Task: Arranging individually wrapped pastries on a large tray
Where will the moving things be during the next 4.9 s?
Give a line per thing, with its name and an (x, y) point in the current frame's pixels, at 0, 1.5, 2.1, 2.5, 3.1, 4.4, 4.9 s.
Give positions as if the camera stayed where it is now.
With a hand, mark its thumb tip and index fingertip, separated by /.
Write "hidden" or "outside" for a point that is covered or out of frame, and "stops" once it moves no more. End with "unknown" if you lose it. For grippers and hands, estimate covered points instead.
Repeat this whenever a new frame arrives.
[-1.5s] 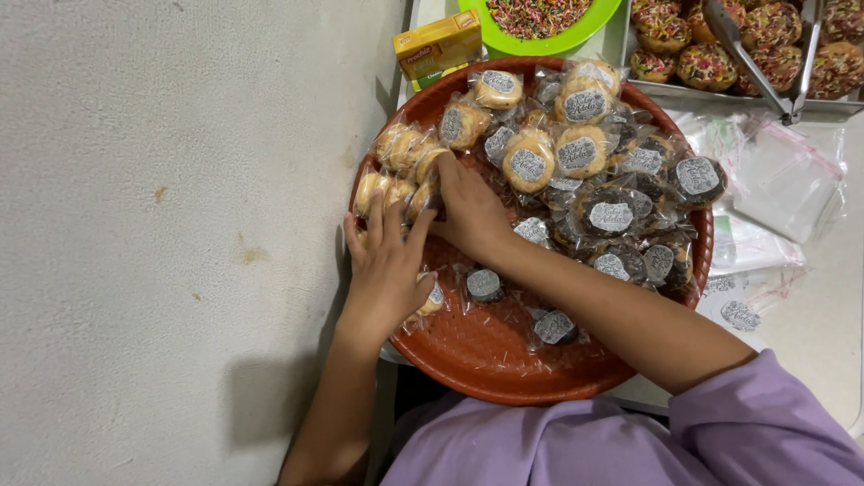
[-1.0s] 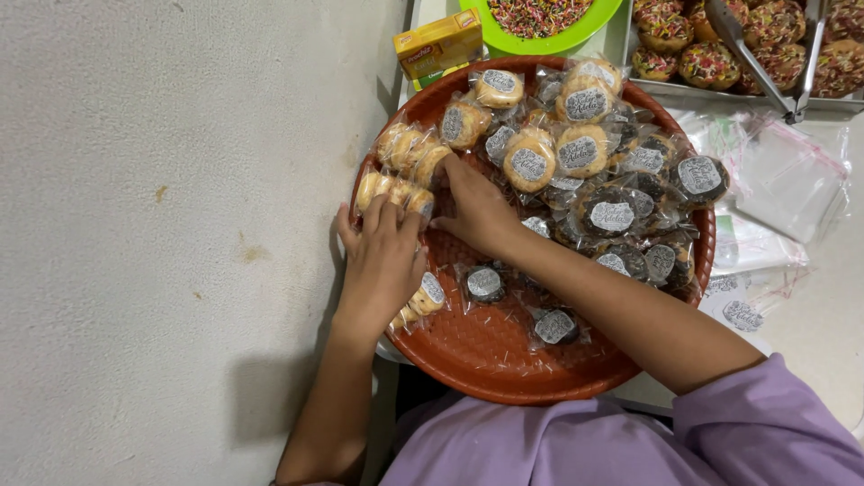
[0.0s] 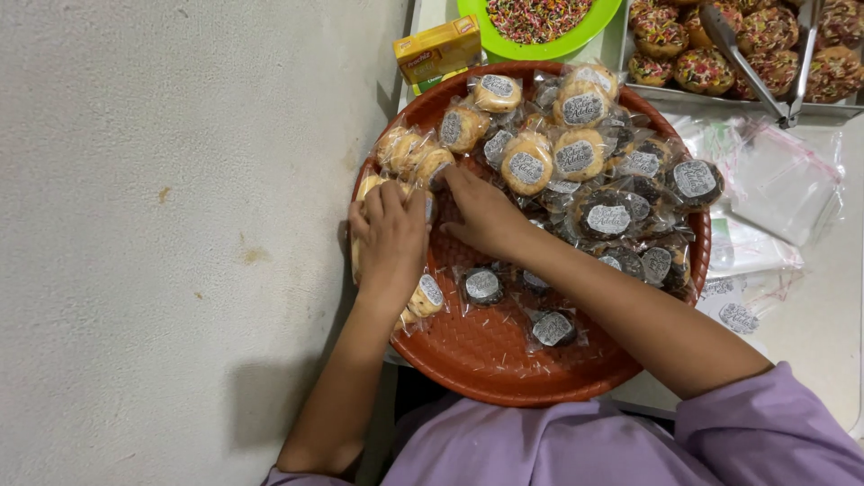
wrapped golden pastry with label: (527, 166) (423, 254) (417, 260) (420, 262) (429, 262) stops
wrapped golden pastry with label: (582, 105) (582, 105) (582, 105) (582, 105) (579, 104) (457, 170) (457, 173)
left hand: (419, 229)/(415, 213) (415, 294)/(395, 267) (423, 320)/(398, 281) (422, 285)/(412, 255) (445, 205)/(434, 184) (443, 185)/(439, 147) (443, 193)/(437, 143)
right hand: (448, 232)/(443, 185) (449, 267)/(435, 231) (442, 276)/(427, 240) (436, 261)/(426, 234) (562, 123)/(594, 98) (578, 130)/(589, 102) (566, 177)/(574, 135)

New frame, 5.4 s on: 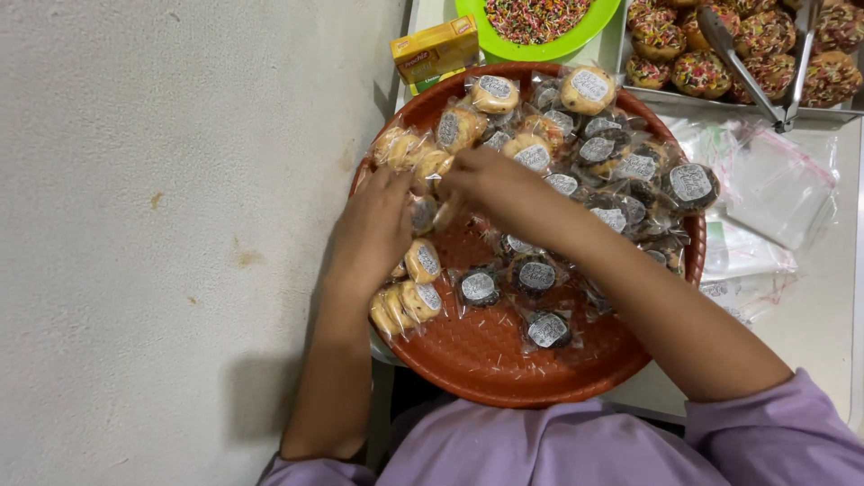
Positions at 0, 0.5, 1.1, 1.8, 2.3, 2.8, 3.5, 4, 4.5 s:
wrapped golden pastry with label: (447, 211) (433, 220) (451, 223) (453, 224) (462, 229) (442, 209) (442, 210) (439, 211) hidden
wrapped golden pastry with label: (587, 89) (587, 89) (587, 89) (589, 90) (595, 95) (615, 73) (593, 81) (477, 204) (438, 257)
left hand: (409, 213)/(418, 197) (412, 230)/(405, 197) (439, 244)/(438, 232) (448, 237)/(437, 195) (458, 247)/(443, 194) (438, 227)/(428, 189) (439, 226)/(432, 185) (435, 234)/(426, 201) (411, 267)/(406, 236)
right hand: (467, 205)/(445, 196) (444, 205)/(423, 193) (513, 120)/(515, 117) (577, 120)/(597, 69) (587, 115)/(597, 94) (612, 91)/(621, 67) (585, 95)/(589, 65) (496, 201)/(474, 192) (454, 249)/(441, 249)

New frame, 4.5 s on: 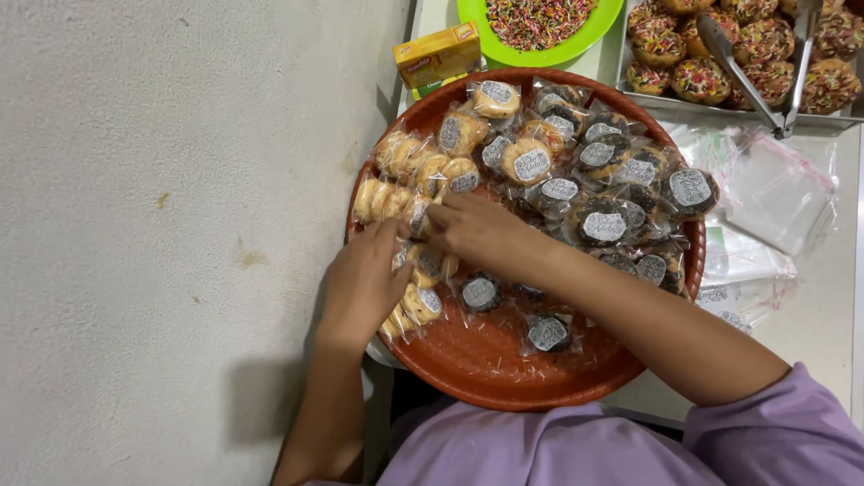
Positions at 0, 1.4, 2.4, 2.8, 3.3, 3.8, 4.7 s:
wrapped golden pastry with label: (495, 99) (495, 99) (495, 99) (487, 96) (490, 99) (468, 181) (464, 272)
left hand: (411, 270)/(406, 240) (418, 280)/(408, 248) (453, 289)/(453, 269) (447, 284)/(441, 272) (436, 261)/(436, 237) (441, 250)/(445, 219) (436, 289)/(427, 260)
right hand: (453, 252)/(440, 252) (449, 255)/(422, 256) (462, 211)/(444, 202) (498, 125)/(476, 76) (501, 129)/(490, 88) (489, 191)/(459, 161) (483, 260)/(451, 260)

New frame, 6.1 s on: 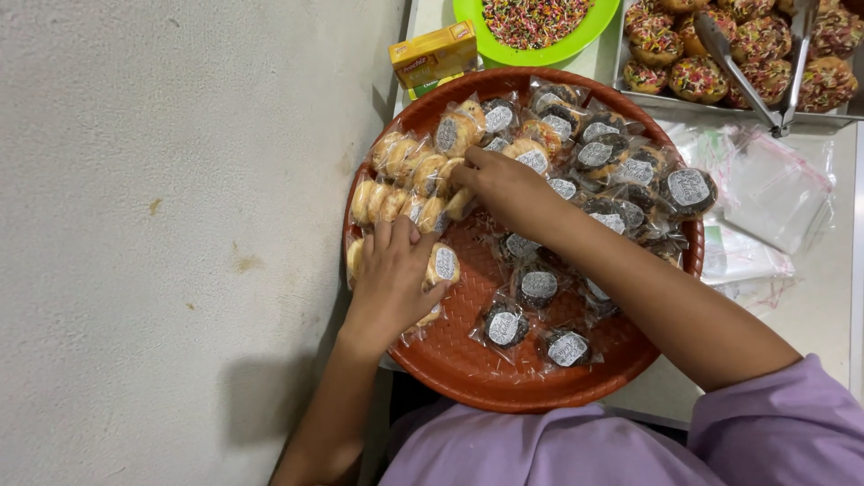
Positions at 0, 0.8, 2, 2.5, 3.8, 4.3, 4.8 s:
wrapped golden pastry with label: (454, 135) (453, 135) (580, 189) (617, 206) (729, 240) (712, 263) (704, 247)
wrapped golden pastry with label: (470, 116) (469, 113) (550, 173) (601, 195) (573, 181) (568, 193) (567, 193)
left hand: (441, 286)/(432, 239) (448, 272)/(440, 235) (530, 234)/(483, 138) (611, 224)/(602, 179) (575, 195)/(565, 158) (580, 198)/(562, 172) (581, 202)/(550, 181)
right hand: (480, 194)/(457, 185) (468, 111)/(475, 101) (576, 210)/(579, 159) (633, 227)/(655, 187) (731, 253)/(726, 220) (718, 281)/(715, 235) (713, 275)/(707, 233)

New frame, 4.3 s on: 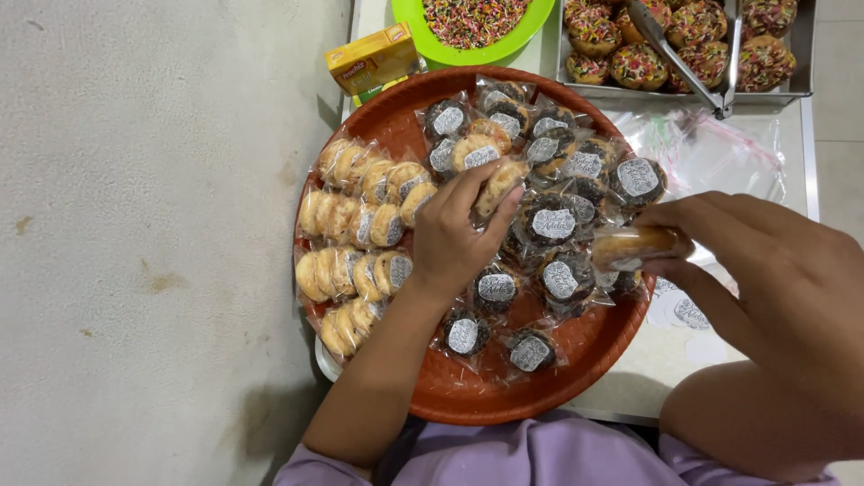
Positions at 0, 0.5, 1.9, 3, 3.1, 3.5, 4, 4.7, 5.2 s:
wrapped golden pastry with label: (640, 247) (634, 232) (647, 223) (585, 251) stops
wrapped golden pastry with label: (501, 188) (501, 189) (414, 263) (415, 258) (418, 258) (423, 258) (414, 254) (402, 257) (399, 256)
left hand: (520, 193)/(500, 168) (522, 196)/(491, 178) (415, 265)/(394, 221) (424, 275)/(409, 238) (424, 276)/(408, 241) (430, 290)/(424, 249) (396, 308)/(442, 279) (388, 303)/(429, 280) (404, 298)/(437, 281)
right hand: (652, 265)/(645, 220) (650, 260)/(641, 218) (662, 241)/(661, 199) (599, 263)/(596, 246) (599, 263)/(591, 242) (595, 268)/(584, 251) (595, 272)/(584, 253) (597, 265)/(589, 247) (594, 263)/(588, 245)

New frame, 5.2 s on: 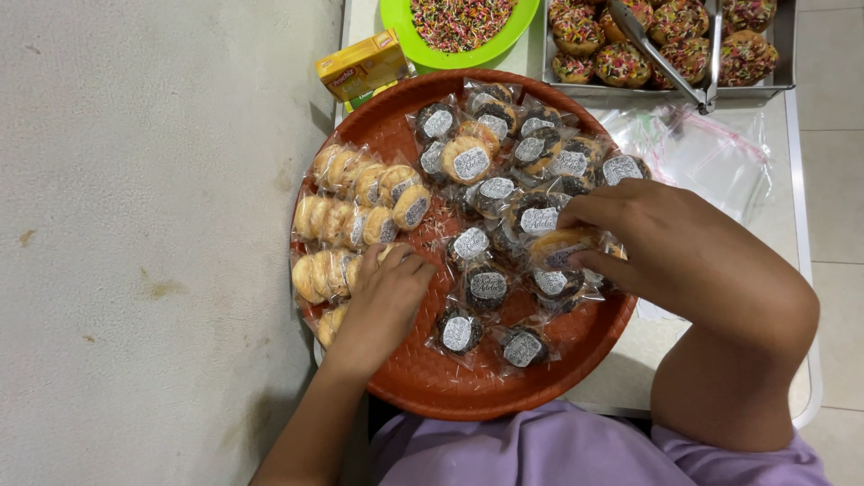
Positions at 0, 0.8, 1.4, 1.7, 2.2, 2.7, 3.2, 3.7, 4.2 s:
wrapped golden pastry with label: (563, 248) (526, 251) (502, 260) (515, 248) (541, 246) (512, 255) (401, 235) (417, 224) hidden
left hand: (397, 296)/(429, 279) (520, 278)/(507, 244) (502, 287)/(486, 258) (490, 280)/(477, 242) (503, 286)/(492, 282) (496, 277)/(496, 250) (403, 251)/(392, 214) (418, 237)/(400, 207) (478, 178)/(452, 126)
right hand: (577, 257)/(572, 239) (554, 260)/(546, 246) (541, 273)/(530, 257) (552, 259)/(541, 248) (562, 257)/(564, 242) (542, 261)/(536, 253) (561, 245)/(554, 191) (563, 249)/(560, 190) (581, 239)/(584, 183)

